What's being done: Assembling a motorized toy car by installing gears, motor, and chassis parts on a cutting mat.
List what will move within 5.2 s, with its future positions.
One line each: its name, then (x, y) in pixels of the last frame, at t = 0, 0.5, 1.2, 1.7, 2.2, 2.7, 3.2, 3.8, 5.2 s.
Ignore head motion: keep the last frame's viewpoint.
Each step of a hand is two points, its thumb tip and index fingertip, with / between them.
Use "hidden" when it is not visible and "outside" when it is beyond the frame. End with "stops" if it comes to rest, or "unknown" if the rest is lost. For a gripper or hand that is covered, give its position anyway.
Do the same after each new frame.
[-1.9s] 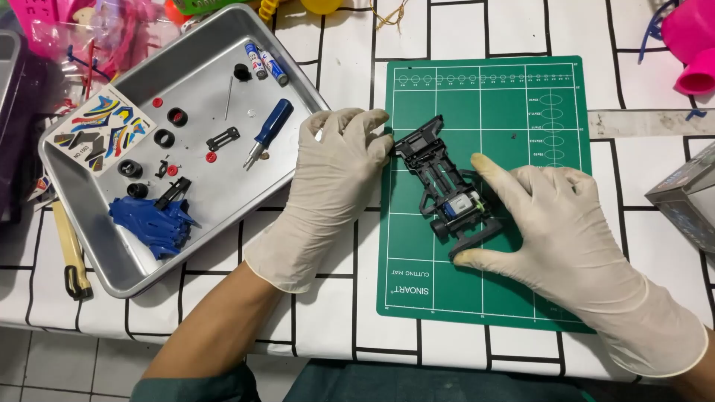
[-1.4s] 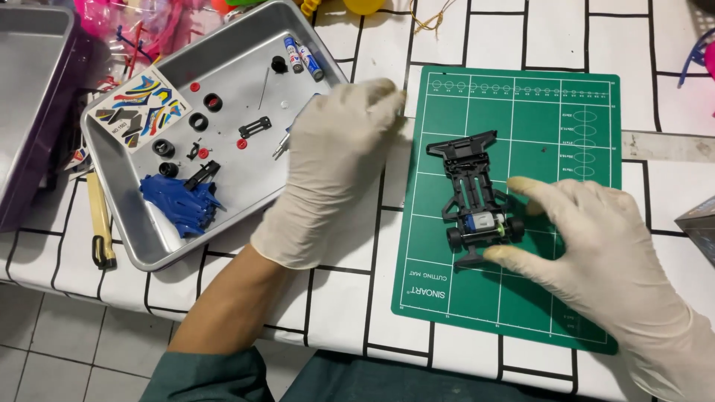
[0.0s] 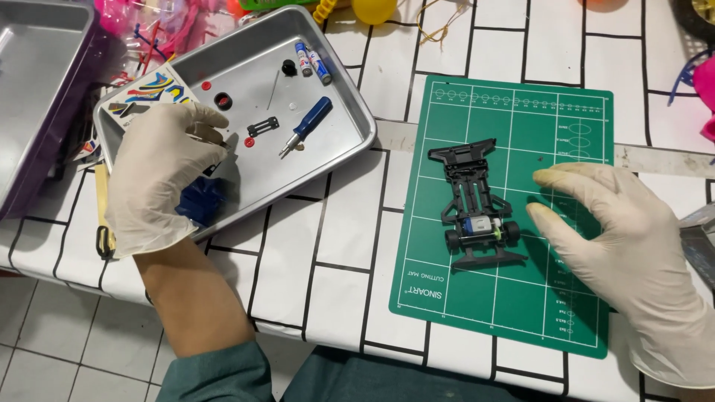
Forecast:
black plastic gear cover: (212, 164) (351, 133) (422, 170) (452, 181) (488, 217) (503, 230) (469, 153) (463, 150) (461, 149)
left hand: (211, 153)/(227, 130) (349, 126)/(355, 102) (417, 177)/(431, 142) (450, 201)/(455, 166) (478, 228)/(479, 192) (497, 246)/(502, 216) (436, 180)/(450, 145) (454, 205)/(445, 146) (446, 160)/(446, 143)
right hand: (537, 208)/(540, 178) (541, 199)/(543, 175) (541, 199)/(542, 174) (522, 210)/(522, 193) (512, 241)/(503, 218) (510, 253)/(503, 239) (489, 162)/(485, 153) (487, 155)/(478, 160) (482, 147)/(469, 154)

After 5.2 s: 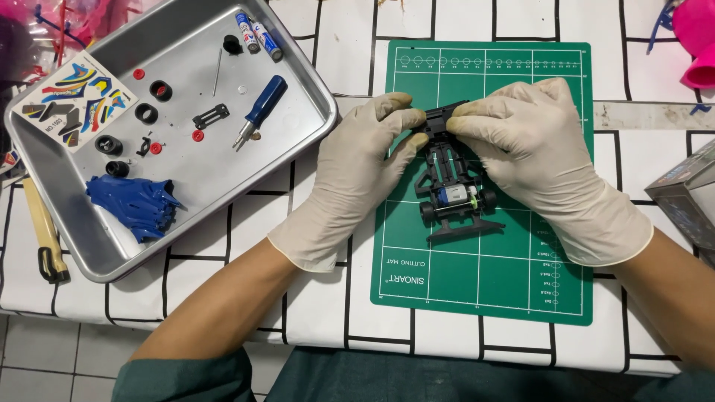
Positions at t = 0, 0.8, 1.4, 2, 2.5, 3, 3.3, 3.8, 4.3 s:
black plastic gear cover: (438, 123) (440, 121) (439, 120) (441, 122) (442, 122) (449, 120) stops
left hand: (423, 137)/(422, 116) (428, 140)/(421, 131) (429, 139)/(419, 134) (414, 135)/(427, 121) (423, 145)/(430, 129) (427, 146)/(436, 125) (421, 146)/(433, 114) (423, 142)/(430, 123) (424, 144)/(429, 124)
right hand: (461, 119)/(448, 128) (469, 125)/(453, 127) (472, 124)/(453, 126) (474, 123)/(454, 128) (467, 127)/(462, 127) (477, 121)/(466, 113) (484, 119)/(478, 105) (476, 126)/(473, 111) (476, 129)/(472, 117)

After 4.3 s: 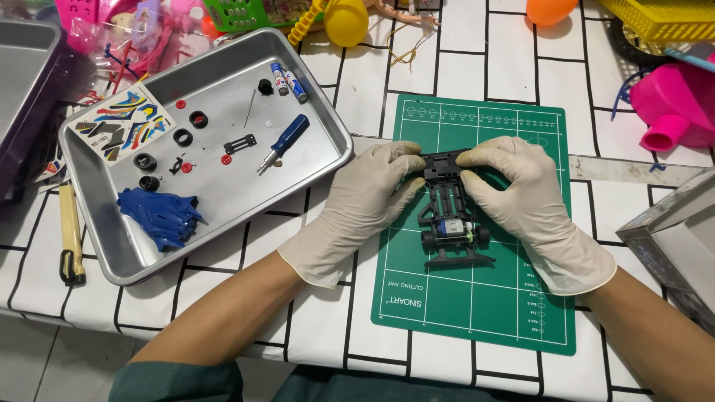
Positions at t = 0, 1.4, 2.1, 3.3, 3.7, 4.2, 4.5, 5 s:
black toy car chassis with motor: (450, 209) (449, 213) (449, 213) (449, 213) (449, 213) (449, 213) (449, 213) (459, 184)
black plastic gear cover: (441, 166) (443, 170) (443, 170) (443, 170) (443, 170) (443, 170) (443, 170) (468, 143)
thin metal axle rod: (249, 108) (256, 107) (438, 160) (492, 124) (491, 127) (484, 121) (477, 118) (486, 101)
black plastic wheel hub: (265, 87) (265, 87) (265, 87) (267, 63) (274, 65) (442, 52) (463, 129) (473, 107)
left hand: (419, 182)/(423, 165) (226, 118)/(225, 117) (417, 176)/(414, 169) (250, 60)/(271, 46) (259, 52)/(267, 51) (432, 57)/(457, 36) (453, 132)/(461, 113) (465, 106)/(466, 92)
right hand: (462, 173)/(459, 162) (480, 160)/(473, 156) (454, 179)/(456, 163) (506, 129)/(501, 119) (501, 137)/(498, 127) (498, 126)/(490, 117) (492, 123)/(484, 113) (503, 115)/(491, 104)

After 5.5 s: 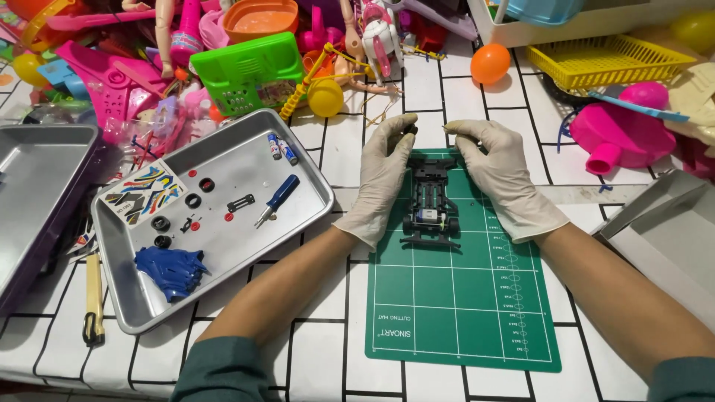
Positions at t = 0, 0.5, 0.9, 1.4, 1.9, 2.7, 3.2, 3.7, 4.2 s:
black toy car chassis with motor: (430, 201) (429, 198) (425, 185) stops
black plastic gear cover: (431, 166) (433, 165) (431, 150) (431, 150) hidden hidden hidden hidden hidden
thin metal axle rod: (445, 128) (439, 132) (434, 118) (435, 125) (433, 128) hidden hidden hidden hidden
black plastic wheel hub: (410, 130) (423, 131) (420, 116) (426, 122) (427, 123) (427, 125) stops
left hand: (413, 132)/(415, 113) (423, 135)/(427, 119) (420, 122)/(424, 103) (421, 128)/(430, 110) (426, 130)/(431, 114) (430, 133)/(433, 116) stops
right hand: (458, 134)/(448, 124) (455, 133)/(441, 131) (448, 118)/(436, 116) (448, 125)/(438, 123) (444, 128)/(436, 127) stops

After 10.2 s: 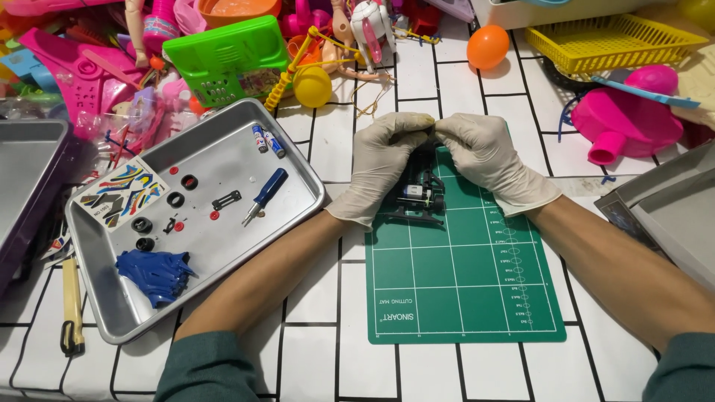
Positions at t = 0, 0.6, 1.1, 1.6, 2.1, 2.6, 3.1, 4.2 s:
black plastic wheel hub: hidden hidden (432, 117) (433, 117) (436, 116) (438, 133) (434, 139) (434, 142)
black rubber tire: (189, 182) (189, 182) (189, 182) (193, 174) (332, 141) (416, 120) (420, 134) (432, 142)
left hand: (434, 135)/(431, 118) (430, 125)/(428, 114) (374, 99)/(376, 89) (201, 188)/(206, 171) (341, 149)/(350, 128) (422, 121)/(424, 101) (426, 139)/(426, 117) (436, 147)/(434, 126)
right hand: (437, 127)/(427, 131) (435, 128)/(428, 131) (433, 128)/(432, 120) (430, 121)/(429, 121) (433, 122)/(432, 119) (439, 136)/(442, 130) (441, 141)/(438, 137) (441, 144)/(435, 142)

